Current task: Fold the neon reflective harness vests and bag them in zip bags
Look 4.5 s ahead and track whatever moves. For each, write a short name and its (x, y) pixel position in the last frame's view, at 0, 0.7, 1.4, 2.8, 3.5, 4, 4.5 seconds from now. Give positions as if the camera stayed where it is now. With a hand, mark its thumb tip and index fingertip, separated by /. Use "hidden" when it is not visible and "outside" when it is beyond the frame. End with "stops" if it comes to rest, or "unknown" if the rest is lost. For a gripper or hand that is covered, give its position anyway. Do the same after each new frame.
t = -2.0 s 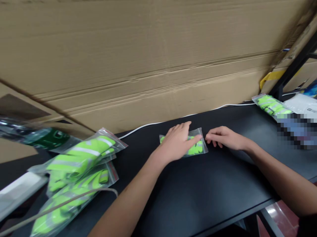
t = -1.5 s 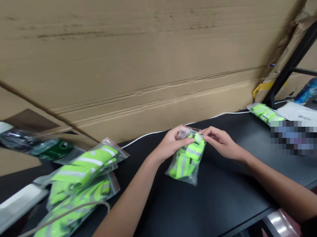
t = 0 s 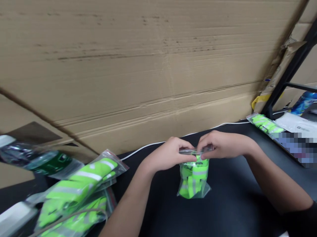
neon reflective vest packed in a zip bag: (194, 175) (195, 166) (193, 157) (199, 149) (196, 149) (195, 151) (192, 153)
left hand: (197, 159)/(196, 157) (195, 155)/(192, 150) (191, 143)/(190, 142) (185, 142)/(183, 142) (182, 140)/(181, 140) (183, 140)/(180, 140) (186, 137)/(184, 139)
right hand: (202, 160)/(197, 161) (199, 154)/(202, 152) (204, 138)/(206, 140) (206, 136)/(206, 137) (205, 137)/(206, 138) (202, 138)/(203, 139) (199, 138)/(199, 139)

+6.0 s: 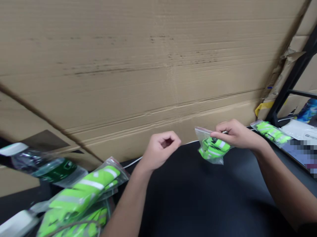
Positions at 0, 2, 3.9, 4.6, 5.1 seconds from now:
neon reflective vest packed in a zip bag: (213, 147) (70, 168) (84, 175) stops
neon reflective harness vest: (272, 132) hidden (271, 131) (191, 180) (184, 174)
clear plastic zip bag: (271, 132) hidden (271, 131) (192, 182) (183, 176)
left hand: (185, 142)/(179, 144) (60, 175)/(61, 161) (162, 204)/(166, 207) (187, 202)/(198, 212) (178, 194)/(184, 199)
right hand: (210, 135)/(226, 139) (198, 149)/(199, 153) (254, 126)/(267, 122) (199, 187)/(187, 180) (193, 202)/(186, 199)

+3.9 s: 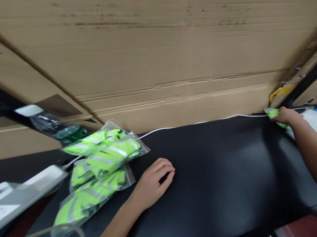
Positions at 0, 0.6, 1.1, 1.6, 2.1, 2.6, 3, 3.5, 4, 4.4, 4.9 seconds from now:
neon reflective harness vest: (279, 120) (195, 156) (187, 151) (191, 149) (190, 150) (192, 162) (191, 159) (192, 164) (197, 167) (199, 166) (216, 145)
clear plastic zip bag: (279, 120) (196, 157) (186, 152) (190, 151) (193, 153) (194, 160) (192, 159) (192, 163) (194, 168) (194, 166) (186, 153)
left hand: (172, 171)/(175, 174) (199, 170)/(205, 179) (188, 164)/(192, 169) (196, 167)/(199, 177) (196, 176)/(193, 186) (184, 164)/(180, 150) (185, 161)/(182, 153) (191, 166)/(186, 157) (197, 174)/(190, 161) (195, 168)/(189, 161) (174, 150)/(171, 160)
right hand: (263, 113)/(279, 110) (207, 160)/(196, 153) (200, 172)/(194, 169) (198, 173)/(197, 173) (210, 151)/(212, 152) unknown

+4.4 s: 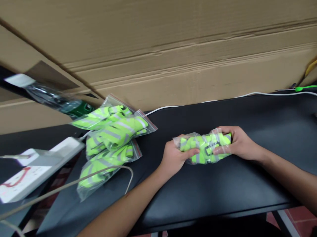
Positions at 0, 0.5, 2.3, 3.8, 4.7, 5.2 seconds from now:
neon reflective harness vest: (205, 147) (226, 127) (215, 137) (207, 131) (206, 134) (208, 136)
clear plastic zip bag: (199, 147) (190, 133) (307, 84) (292, 108) stops
left hand: (200, 149)/(194, 141) (178, 129)/(174, 138) (229, 148)/(231, 127) (201, 140)/(197, 126) (197, 142)/(194, 130) (200, 149)/(196, 137)
right hand: (215, 156)/(211, 140) (228, 124)/(225, 120) (266, 92)/(275, 79) (213, 140)/(213, 122) (217, 144)/(212, 130) unknown

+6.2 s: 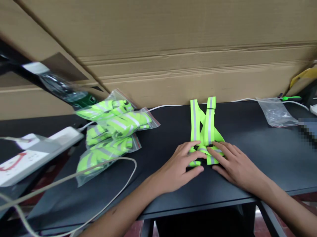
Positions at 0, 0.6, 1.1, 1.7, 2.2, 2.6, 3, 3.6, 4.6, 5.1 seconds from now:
neon reflective harness vest: (205, 138) (205, 143) (203, 135) (206, 152) (212, 152) (210, 154) (211, 154) (214, 155) (211, 151) (213, 151)
left hand: (201, 169)/(206, 160) (199, 171)/(197, 152) (192, 153)/(199, 150) (194, 180)/(205, 165) (194, 163)/(192, 155) (172, 164)/(166, 158) (174, 171)/(170, 163) (201, 181)/(197, 163) (205, 154)/(199, 135) (212, 156)/(206, 138)
right hand: (216, 166)/(207, 151) (216, 159)/(208, 148) (217, 154)/(211, 149) (229, 183)/(218, 169) (240, 176)/(239, 156) (249, 167)/(255, 150) (267, 172)/(284, 159) (234, 176)/(231, 165) (218, 152)/(223, 143) (221, 150)/(225, 149)

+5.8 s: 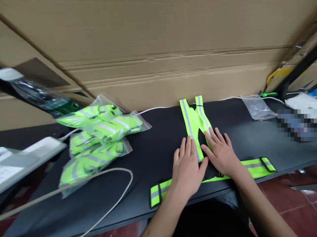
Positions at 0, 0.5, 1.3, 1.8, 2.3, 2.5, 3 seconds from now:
neon reflective harness vest: (203, 148) (204, 150) (204, 148) (208, 149) (208, 149) (208, 150) (208, 153)
left hand: (204, 156)/(195, 140) (210, 170)/(206, 152) (207, 180)/(205, 164) (202, 179)/(206, 169) (193, 183)/(201, 173) (200, 190)/(201, 171) (195, 185)/(201, 174)
right hand: (203, 146)/(204, 133) (215, 157)/(209, 144) (216, 175)/(213, 169) (231, 170)/(225, 163) (226, 177)/(223, 161) (229, 176)/(226, 162) (228, 177)/(223, 165)

